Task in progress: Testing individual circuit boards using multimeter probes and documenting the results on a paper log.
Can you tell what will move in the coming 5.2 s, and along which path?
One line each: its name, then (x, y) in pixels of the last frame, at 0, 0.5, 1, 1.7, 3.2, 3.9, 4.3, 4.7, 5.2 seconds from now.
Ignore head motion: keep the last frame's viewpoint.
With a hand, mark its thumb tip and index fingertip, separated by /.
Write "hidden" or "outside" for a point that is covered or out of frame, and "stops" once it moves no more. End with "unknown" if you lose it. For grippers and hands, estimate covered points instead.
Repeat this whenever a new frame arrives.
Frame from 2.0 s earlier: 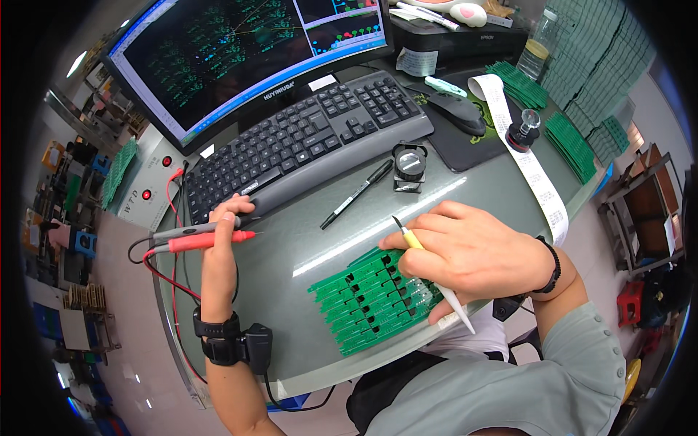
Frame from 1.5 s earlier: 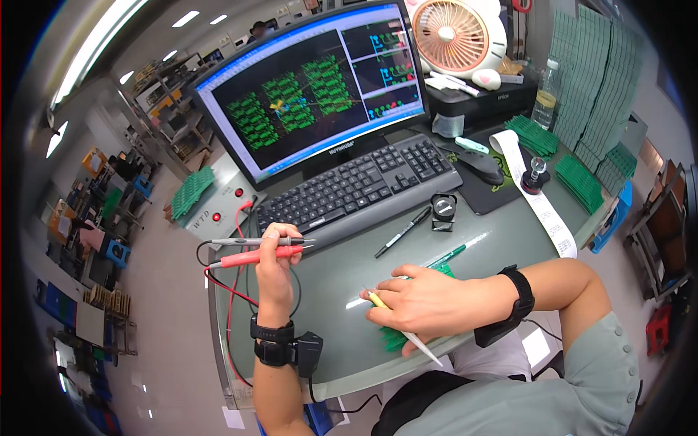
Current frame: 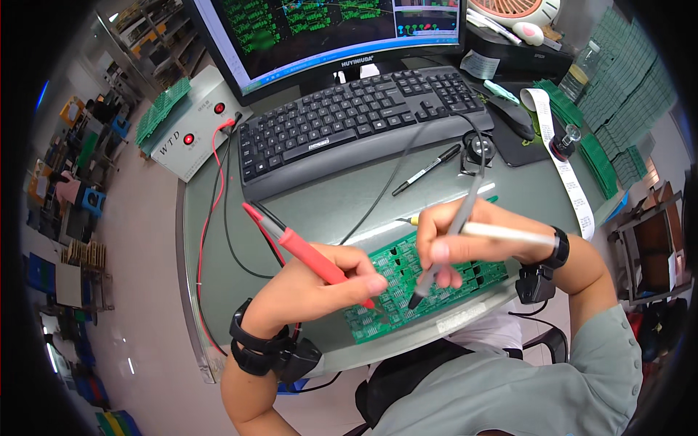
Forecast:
red multimeter probe: (320, 264) (313, 274) (317, 279) (318, 282) (275, 240) (260, 248) (257, 247) (375, 295) (384, 314)
grey multimeter probe: (448, 240) (457, 246) (456, 249) (457, 252) (267, 197) (240, 222) (230, 219) (362, 251) (378, 283)
white and yellow craft knife: (485, 230) (475, 250) (475, 253) (476, 256) (439, 144) (396, 206) (479, 262) (557, 234) (539, 271)
green circuit board panel: (397, 288) (397, 288) (397, 288) (397, 288) (397, 288) (332, 194) (430, 271) (449, 260) (438, 266)
left hand: (381, 280)/(369, 296) (360, 284)/(347, 274) (363, 290)/(346, 273) (365, 290)/(347, 275) (302, 224)/(312, 255) (261, 218)/(292, 244) (250, 209)/(282, 240) (421, 302)/(449, 309) (430, 316)/(449, 322)
right hand: (429, 258)/(436, 258) (425, 275)/(436, 263) (425, 278)/(436, 263) (424, 281)/(436, 264) (380, 164)/(400, 178) (352, 247)/(336, 193) (472, 302)/(449, 247) (519, 259)/(483, 237) (488, 282)/(485, 270)

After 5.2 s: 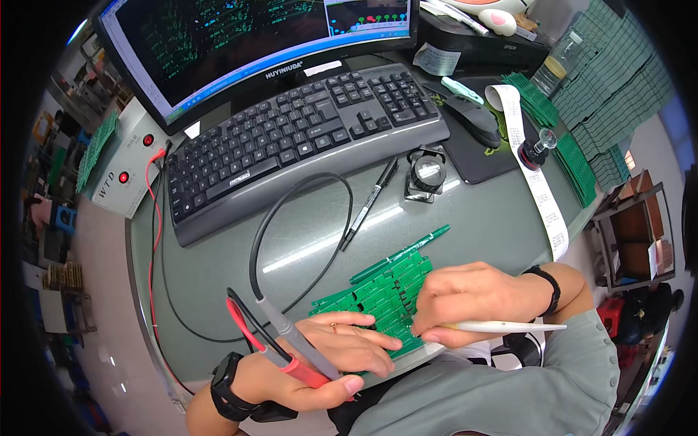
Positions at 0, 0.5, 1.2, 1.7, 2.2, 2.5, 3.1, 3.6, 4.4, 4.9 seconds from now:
red multimeter probe: (310, 376) (312, 377) (314, 379) (315, 379) (314, 379) (315, 377) (315, 379) (313, 369) (316, 346) (289, 312)
grey multimeter probe: (302, 344) (303, 345) (304, 345) (305, 347) (306, 346) (306, 344) (305, 346) (305, 330) (297, 287) (276, 255)
white and yellow craft knife: (491, 327) (481, 333) (480, 336) (478, 339) (478, 339) (479, 337) (478, 341) (451, 254) (509, 320) (478, 296)
green marker pen: (401, 254) (401, 254) (401, 254) (401, 254) (401, 254) (401, 254) (401, 254) (413, 247) (470, 268) (467, 264)
green circuit board panel: (380, 306) (380, 307) (381, 307) (380, 307) (381, 308) (381, 307) (380, 307) (389, 308) (404, 332) (392, 313)

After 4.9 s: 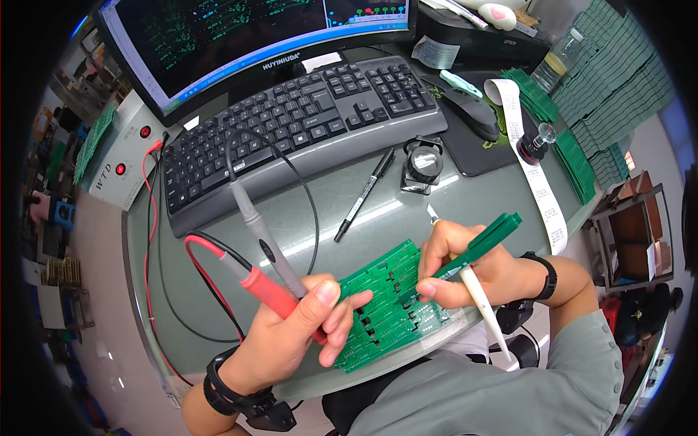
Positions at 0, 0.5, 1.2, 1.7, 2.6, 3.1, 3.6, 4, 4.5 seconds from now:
red multimeter probe: (280, 302) (284, 306) (281, 329) (286, 360) (208, 287) (193, 261) (196, 276) (236, 270) (236, 270)
grey multimeter probe: (268, 244) (270, 248) (270, 254) (261, 276) (195, 220) (176, 202) (194, 237) (223, 282) (223, 282)
white and yellow craft knife: (474, 290) (492, 280) (521, 262) (464, 306) (393, 182) (397, 308) (598, 183) (582, 189) (579, 268)
green marker pen: (464, 257) (461, 244) (457, 221) (407, 241) (353, 165) (360, 220) stops
green circuit board panel: (385, 304) (387, 305) (407, 331) (408, 365) (408, 365) (401, 347) (619, 155) (594, 169) (603, 166)
long white paper log strip: (534, 174) (534, 174) (534, 174) (534, 174) (534, 174) (534, 174) (534, 174) (534, 174) (542, 204)
left hand: (325, 271)/(326, 329) (334, 279)/(325, 330) (330, 295)/(332, 342) (333, 310)/(335, 344) (230, 215)/(250, 255) (193, 200)/(206, 229) (204, 256)/(203, 261) (156, 229)/(160, 207) (538, 289)/(539, 258)

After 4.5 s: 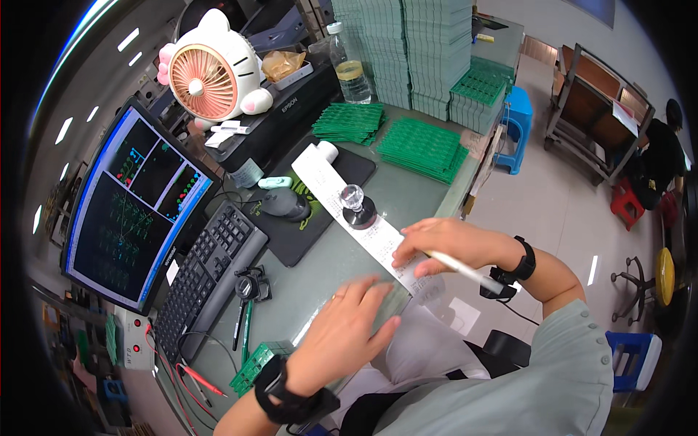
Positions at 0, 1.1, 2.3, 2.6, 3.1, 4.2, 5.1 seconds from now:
white and yellow craft knife: (458, 267) (434, 173) (325, 128) (312, 128) (302, 135) (299, 136) (206, 298)
long white paper log strip: (376, 235) (376, 232) (368, 212) (368, 212) (368, 214) (363, 221) (347, 183)
black loupe with clear top: (357, 207) (357, 207) (312, 160) (311, 164) (300, 176) (297, 162) (297, 161)
left hand: (398, 323)/(389, 293) (408, 303)/(394, 262) (420, 311)/(408, 271) (420, 311)/(409, 271) (420, 312)/(408, 271) (429, 328)/(420, 278) (137, 355)/(151, 362)
right hand: (413, 277)/(406, 261) (389, 195)/(388, 187) (310, 127)/(320, 120) (306, 137)/(310, 134) (286, 143)/(301, 140) (284, 150)/(291, 129) (169, 284)/(176, 287)

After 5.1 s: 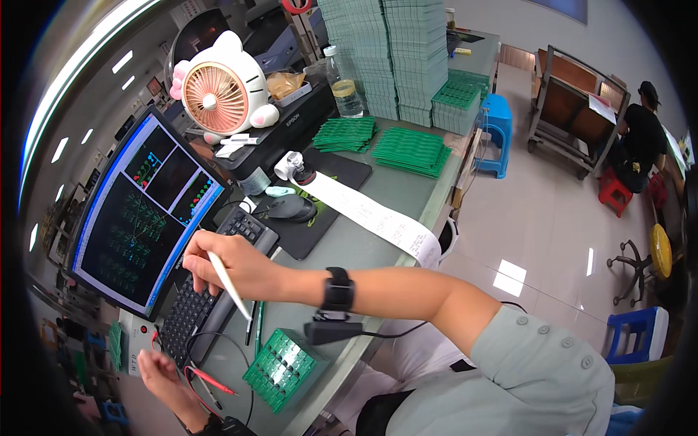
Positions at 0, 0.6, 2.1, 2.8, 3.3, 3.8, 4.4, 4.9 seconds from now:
red multimeter probe: (212, 381) (212, 381) (212, 381) (212, 381) (216, 386) (192, 408) (139, 423) (183, 371)
grey multimeter probe: (206, 389) (206, 389) (206, 389) (206, 389) (189, 393) (173, 396) (134, 416) (172, 363)
white and yellow craft knife: (225, 279) (233, 287) (250, 214) (252, 214) (247, 239) (222, 305) (239, 321) (303, 343)
left hand: (144, 353)/(159, 361) (143, 389)/(160, 400) (149, 381)/(167, 393) (167, 370)/(180, 380) (216, 376)/(212, 383) (190, 392)/(192, 392) (135, 410)/(130, 407) (174, 350)/(214, 345)
right hand: (191, 263)/(196, 269) (211, 273)/(217, 271) (235, 212)/(242, 209) (240, 211)/(249, 206) (226, 238)/(233, 234) (207, 314)/(210, 309) (237, 343)/(227, 323) (323, 365)/(277, 341)

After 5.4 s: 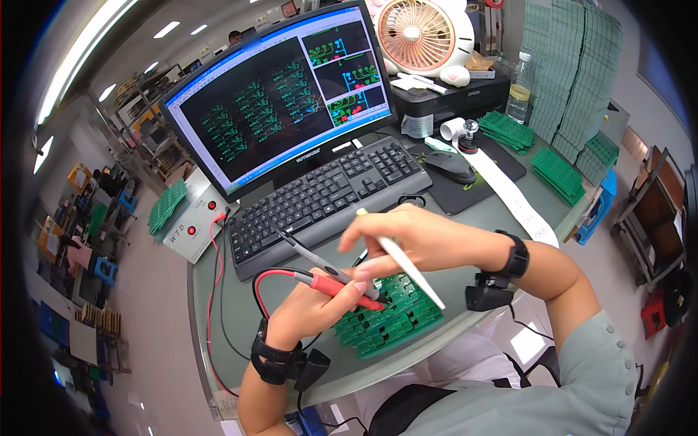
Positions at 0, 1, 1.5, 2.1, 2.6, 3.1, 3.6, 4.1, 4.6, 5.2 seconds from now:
red multimeter probe: (344, 293) (340, 290) (341, 301) (343, 303) (343, 304) (347, 301) (317, 295) (338, 338) (342, 336) (343, 335)
grey multimeter probe: (325, 266) (444, 252) (446, 259) (444, 262) (445, 259) (425, 238) (296, 262) (337, 301) (341, 297) (343, 295)
white and yellow craft knife: (402, 261) (460, 258) (457, 265) (456, 267) (457, 262) (448, 254) (460, 235) (464, 275) stops
green circuit board panel: (382, 305) (367, 288) (368, 290) (370, 289) (371, 288) (373, 289) (382, 291) (376, 294) (371, 294) (370, 293)
left hand: (361, 287)/(365, 295) (365, 287)/(368, 300) (367, 305)/(358, 297) (370, 307)/(359, 298) (370, 307)/(360, 299) (373, 308)/(371, 295) (342, 287)/(358, 314) (363, 331)/(390, 344) (366, 326)/(391, 344) (366, 325)/(391, 343)
right hand: (363, 290)/(355, 256) (423, 282)/(428, 267) (422, 288)/(431, 273) (421, 290)/(430, 274) (421, 284)/(429, 271) (400, 270)/(413, 255) (423, 251)/(406, 261) (431, 305)/(419, 301) (422, 306)/(431, 298) (422, 307)/(431, 296)

